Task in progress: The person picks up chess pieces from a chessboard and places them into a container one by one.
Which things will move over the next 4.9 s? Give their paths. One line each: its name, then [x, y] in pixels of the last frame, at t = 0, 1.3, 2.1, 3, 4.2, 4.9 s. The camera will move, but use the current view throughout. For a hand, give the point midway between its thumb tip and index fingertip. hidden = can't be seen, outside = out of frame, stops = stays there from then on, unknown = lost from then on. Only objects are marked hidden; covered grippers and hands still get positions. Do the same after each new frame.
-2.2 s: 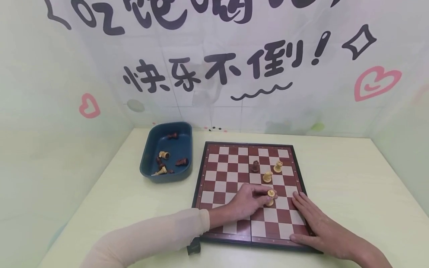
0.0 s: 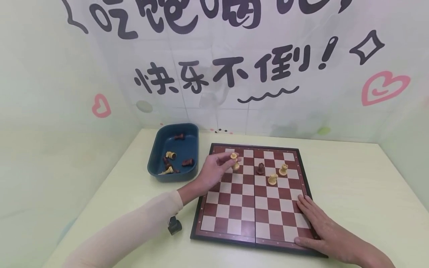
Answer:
cream chess queen: [235, 162] [201, 153] [177, 153] [178, 167] stops
left hand: [231, 157] [197, 149] [173, 150] [172, 143] [212, 145] [235, 153]

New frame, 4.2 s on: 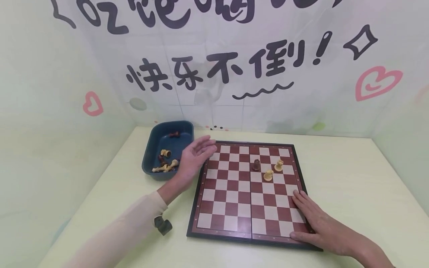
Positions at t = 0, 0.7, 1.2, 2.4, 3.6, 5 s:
dark brown chess piece: [256, 165] [256, 165] [256, 165] [258, 164] [258, 164] [240, 154]
left hand: [207, 143] [230, 150] [237, 148] [253, 162] [254, 163] [236, 150]

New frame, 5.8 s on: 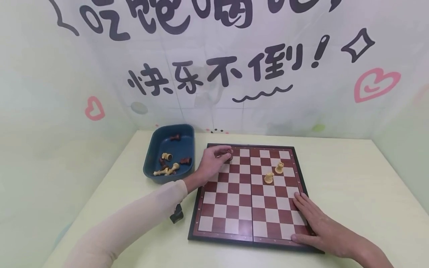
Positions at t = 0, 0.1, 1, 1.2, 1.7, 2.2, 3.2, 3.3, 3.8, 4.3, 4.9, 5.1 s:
dark brown chess piece: [230, 156] [228, 154] [209, 146] [205, 146] [193, 143] [182, 147] hidden hidden hidden [168, 165] stops
left hand: [225, 151] [224, 149] [204, 142] [200, 141] [187, 138] [175, 142] [178, 140] [181, 140] [198, 142] [211, 145] [230, 151] [236, 155]

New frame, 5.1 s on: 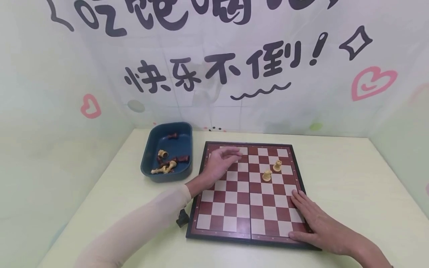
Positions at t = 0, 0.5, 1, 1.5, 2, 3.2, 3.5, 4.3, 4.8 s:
cream chess knight: [267, 176] [267, 176] [267, 176] [268, 176] [268, 176] [261, 169] [255, 167] [239, 154] [232, 154]
left hand: [234, 153] [250, 160] [260, 169] [264, 175] [264, 173] [258, 168] [251, 165] [234, 152] [228, 151]

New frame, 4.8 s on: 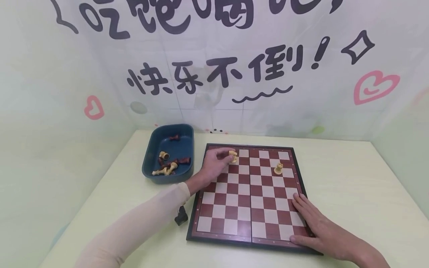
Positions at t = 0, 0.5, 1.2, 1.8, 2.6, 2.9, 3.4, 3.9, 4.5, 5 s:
cream chess knight: [233, 157] [225, 155] [214, 153] [204, 146] [189, 146] [182, 144] [186, 163] stops
left hand: [229, 154] [220, 152] [209, 149] [199, 142] [183, 141] [177, 141] [171, 138] [179, 138] [194, 139] [206, 140]

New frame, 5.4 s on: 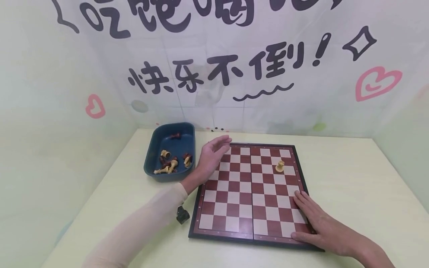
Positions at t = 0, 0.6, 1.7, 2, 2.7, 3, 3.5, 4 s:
left hand: [223, 140] [237, 142] [268, 149] [274, 154] [280, 163] [279, 163] [280, 161] [273, 159]

